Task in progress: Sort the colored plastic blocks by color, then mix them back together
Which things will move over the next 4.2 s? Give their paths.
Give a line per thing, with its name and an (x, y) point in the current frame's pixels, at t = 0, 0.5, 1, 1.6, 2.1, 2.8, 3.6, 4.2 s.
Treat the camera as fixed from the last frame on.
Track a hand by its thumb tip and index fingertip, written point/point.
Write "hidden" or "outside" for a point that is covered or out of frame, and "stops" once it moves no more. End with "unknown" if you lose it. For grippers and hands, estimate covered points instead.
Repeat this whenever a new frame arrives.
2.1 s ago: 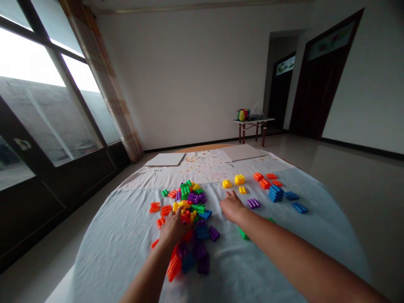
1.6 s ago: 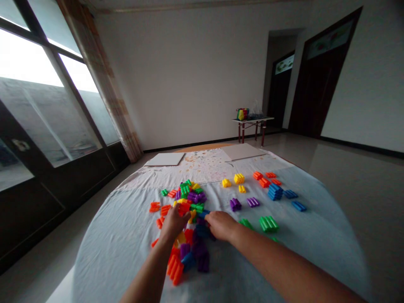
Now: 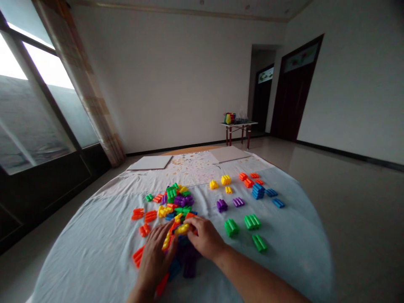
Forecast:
yellow plastic block: (183, 229) (190, 230) (196, 226) (191, 240) (195, 239) (194, 226) (220, 181) (212, 184)
left hand: (174, 238)/(174, 223) (181, 240)/(181, 232) (176, 237)/(175, 228) (137, 231)/(141, 230) (140, 234)/(145, 234) (142, 233)/(144, 235) stops
right hand: (188, 231)/(182, 225) (195, 231)/(191, 226) (203, 229)/(197, 222) (200, 246)/(190, 236) (193, 249)/(193, 234) (197, 236)/(195, 222) (219, 185)/(221, 181) (211, 182)/(216, 179)

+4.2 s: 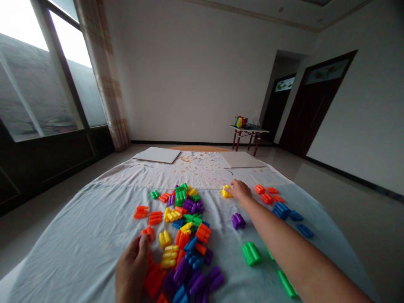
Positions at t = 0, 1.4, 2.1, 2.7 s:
orange plastic block: (203, 233) (206, 241) (212, 257) (215, 252)
right hand: (227, 189)/(231, 186) (209, 247)/(200, 233) (210, 266)/(203, 259) (213, 259)/(206, 249)

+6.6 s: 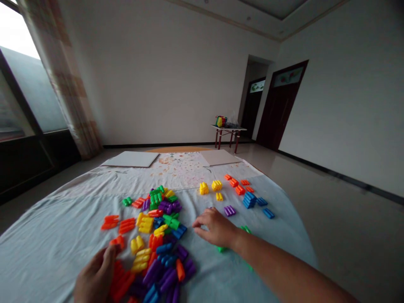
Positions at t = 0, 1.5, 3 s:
green plastic block: (172, 222) (173, 229) (190, 226)
right hand: (197, 229)/(193, 228) (178, 233)/(172, 226) (191, 228)/(192, 219)

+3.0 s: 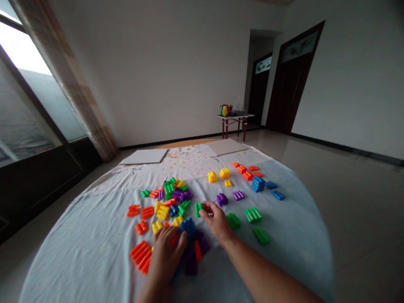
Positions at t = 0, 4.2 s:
left hand: (186, 233)/(184, 236) (151, 226)/(158, 222)
right hand: (201, 212)/(201, 204) (191, 249)/(187, 224)

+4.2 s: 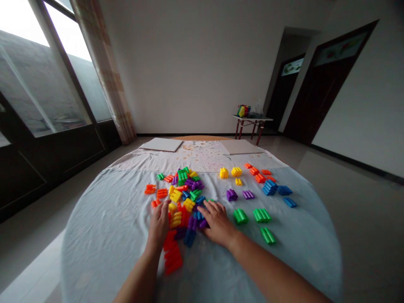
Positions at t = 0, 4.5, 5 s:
right hand: (199, 231)/(197, 209) (246, 164)/(247, 167) (233, 163)/(227, 158)

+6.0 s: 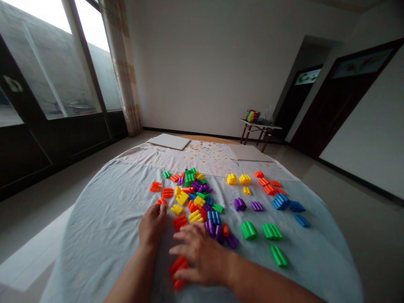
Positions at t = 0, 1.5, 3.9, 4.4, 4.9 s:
three-ridged orange block: (179, 272) (226, 245) (276, 181) (281, 182) (281, 182)
three-ridged blue block: (214, 220) (214, 220) (214, 220) (214, 220) (207, 223)
left hand: (166, 205)/(166, 214) (174, 206)/(174, 203) unknown
right hand: (177, 274)/(174, 248) (230, 262)/(227, 237) (281, 183)/(274, 175) (256, 196)/(249, 192) (212, 249)/(205, 223)

